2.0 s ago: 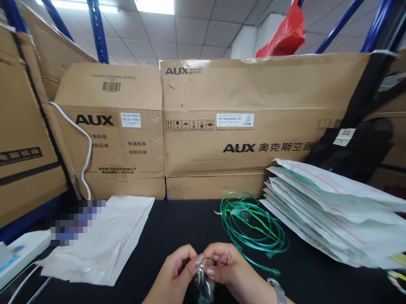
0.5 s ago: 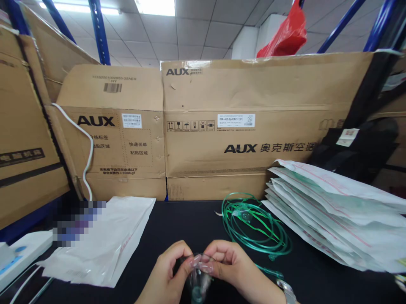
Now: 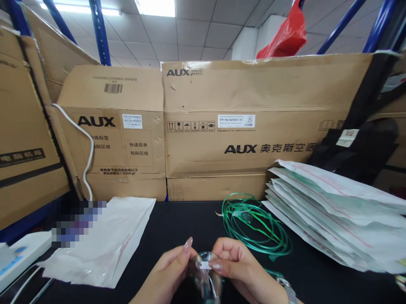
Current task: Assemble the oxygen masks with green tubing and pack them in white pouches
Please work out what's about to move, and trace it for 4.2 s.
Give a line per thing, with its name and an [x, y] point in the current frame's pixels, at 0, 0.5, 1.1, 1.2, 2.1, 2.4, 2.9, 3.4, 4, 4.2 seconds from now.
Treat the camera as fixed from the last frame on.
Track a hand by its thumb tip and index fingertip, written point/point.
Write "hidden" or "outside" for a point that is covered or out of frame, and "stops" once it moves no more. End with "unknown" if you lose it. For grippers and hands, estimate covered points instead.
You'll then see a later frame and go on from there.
clear oxygen mask: [207, 275] [199, 267] [199, 270] [198, 272] [198, 272] [199, 275] [198, 286] [200, 279] [200, 283] [200, 283]
left hand: [192, 242]/[198, 265] [208, 274]/[194, 255] [204, 263]/[196, 271] [202, 260]/[193, 273] [201, 256]/[191, 268] [198, 251]/[191, 268] [201, 259]/[191, 279] [193, 243]/[195, 266] [200, 255]/[195, 272] [199, 255]/[193, 272]
right hand: [211, 262]/[215, 265] [211, 254]/[213, 256] [209, 262]/[213, 263] [207, 263]/[211, 264] [206, 262]/[210, 264] [205, 263]/[211, 264] [204, 273]/[208, 270] [206, 268]/[209, 267] [205, 272]/[211, 270] [204, 276]/[209, 271]

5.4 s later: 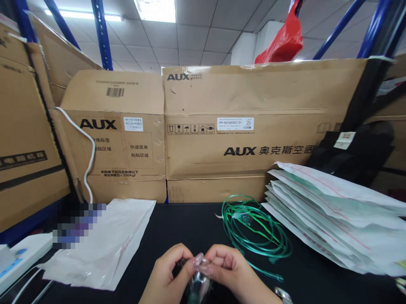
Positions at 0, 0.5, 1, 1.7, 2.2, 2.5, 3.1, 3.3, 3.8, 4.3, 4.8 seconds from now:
clear oxygen mask: [198, 283] [196, 272] [199, 289] [205, 289] [202, 284] [200, 288] [203, 284] [198, 276] [199, 274] [202, 277] [203, 278]
left hand: [198, 253]/[192, 271] [194, 246]/[189, 265] [202, 258]/[194, 278] [202, 264]/[197, 281] [199, 258]/[195, 281] [201, 260]/[198, 284] [200, 255]/[193, 271] [194, 248]/[190, 263] [195, 250]/[196, 257] [200, 257]/[194, 269] [202, 258]/[200, 270]
right hand: [205, 267]/[206, 269] [211, 254]/[208, 268] [200, 279]/[209, 277] [205, 277]/[218, 274] [205, 278]/[207, 273] [202, 277]/[204, 274] [207, 275]/[206, 274] [214, 249]/[207, 265] [212, 251]/[209, 264] [211, 254]/[211, 268] [209, 265]/[207, 267]

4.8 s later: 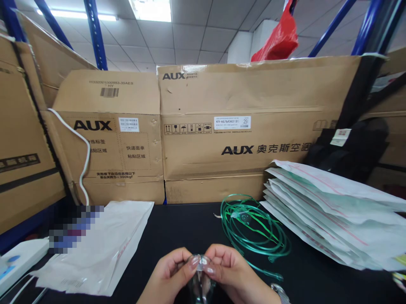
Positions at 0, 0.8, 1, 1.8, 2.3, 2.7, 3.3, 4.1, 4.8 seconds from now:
left hand: [200, 260]/[198, 272] [194, 255]/[192, 266] [197, 258]/[193, 268] [198, 262]/[191, 274] [197, 264]/[193, 276] [197, 262]/[192, 275] [194, 256]/[192, 267] [201, 264]/[191, 274] [200, 262]/[188, 273]
right hand: [207, 266]/[206, 268] [208, 249]/[204, 259] [209, 249]/[206, 260] [201, 260]/[205, 264] [203, 262]/[205, 264] [202, 265]/[208, 265] [208, 258]/[205, 261] [210, 253]/[212, 263] [207, 252]/[211, 265]

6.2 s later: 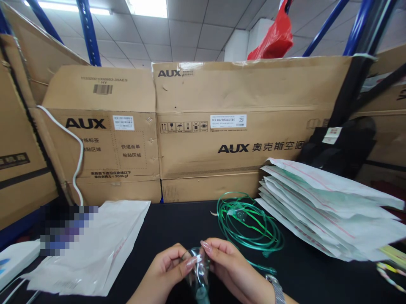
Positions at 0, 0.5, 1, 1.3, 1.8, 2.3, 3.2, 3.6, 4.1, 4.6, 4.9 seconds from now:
clear oxygen mask: [199, 271] [200, 272] [201, 276] [201, 269] [202, 270] [199, 282] [191, 253] [190, 256] [181, 243] [173, 234] [177, 239]
green elastic strap: [250, 222] [250, 222] [250, 222] [250, 222] [250, 222] [246, 212] [258, 195] [223, 223] [225, 213] [247, 243] [249, 249]
small clear green nebulizer cup: [240, 215] [240, 215] [240, 215] [240, 215] [240, 215] [239, 213] [234, 208] [248, 222] [248, 222] [246, 222] [248, 219]
left hand: [196, 258]/[192, 270] [198, 260]/[195, 269] [199, 261]/[197, 269] [191, 249]/[200, 259] [190, 249]/[202, 261] [195, 253]/[201, 266] [181, 242]/[188, 240] [181, 242]/[187, 240] [171, 233]/[178, 229] [164, 233]/[168, 228] [167, 236]/[171, 232]
right hand: [206, 244]/[205, 258] [203, 249]/[204, 259] [202, 252]/[204, 259] [204, 246]/[207, 257] [205, 247]/[206, 254] [234, 217]/[234, 217] [249, 209]/[246, 205] [212, 242]/[212, 245] [197, 236]/[201, 240] [239, 204]/[240, 199] [245, 227]/[243, 221]

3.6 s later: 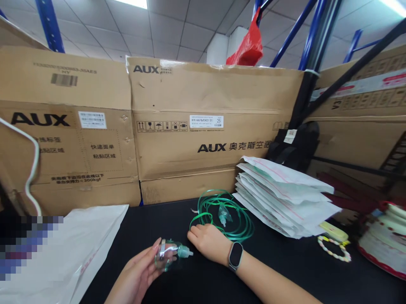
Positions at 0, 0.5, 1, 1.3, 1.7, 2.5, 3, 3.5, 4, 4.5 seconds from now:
clear oxygen mask: [169, 254] [159, 243] [151, 235] [155, 239] [157, 240] [155, 233] [158, 232] [168, 239] [170, 246] [169, 248]
green elastic strap: [202, 219] [204, 208] [223, 234] [224, 239] [222, 239] [188, 246] [186, 253] [193, 240] [194, 241] [196, 245]
left hand: [159, 242]/[166, 239] [149, 235]/[157, 229] [142, 235]/[147, 229] [144, 238]/[150, 233] [150, 238]/[154, 233] [153, 239]/[154, 231] [159, 243]/[157, 234] [161, 242]/[162, 234] [161, 242]/[163, 235] [159, 244]/[159, 237]
right hand: [192, 238]/[192, 241] [177, 234]/[181, 237] [216, 200]/[217, 194] [221, 220]/[220, 215] [221, 231]/[224, 234] [206, 220]/[197, 221] [195, 241]/[189, 237] [195, 220]/[198, 221] [197, 223]/[197, 226] [201, 219]/[200, 212]

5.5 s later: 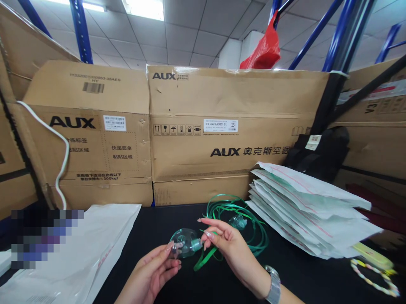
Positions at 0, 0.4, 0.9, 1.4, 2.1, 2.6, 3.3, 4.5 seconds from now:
clear oxygen mask: [185, 244] [186, 254] [186, 261] [193, 267] [192, 267] [192, 266] [188, 261] [191, 266]
green elastic strap: [205, 256] [203, 257] [202, 263] [208, 265] [207, 266] [196, 268] [195, 260] [194, 271]
left hand: [176, 247]/[177, 244] [179, 251]/[180, 248] [182, 254]/[187, 256] [188, 271]/[195, 265] [188, 269]/[195, 266] [188, 270]/[194, 271] [186, 270]/[193, 273] [184, 273]/[190, 285]
right hand: [207, 233]/[201, 221] [205, 236]/[203, 234] [200, 244]/[203, 248] [197, 263]/[198, 271] [198, 263]/[197, 272] [199, 264]/[196, 273] [201, 264]/[193, 273] [204, 263]/[197, 274]

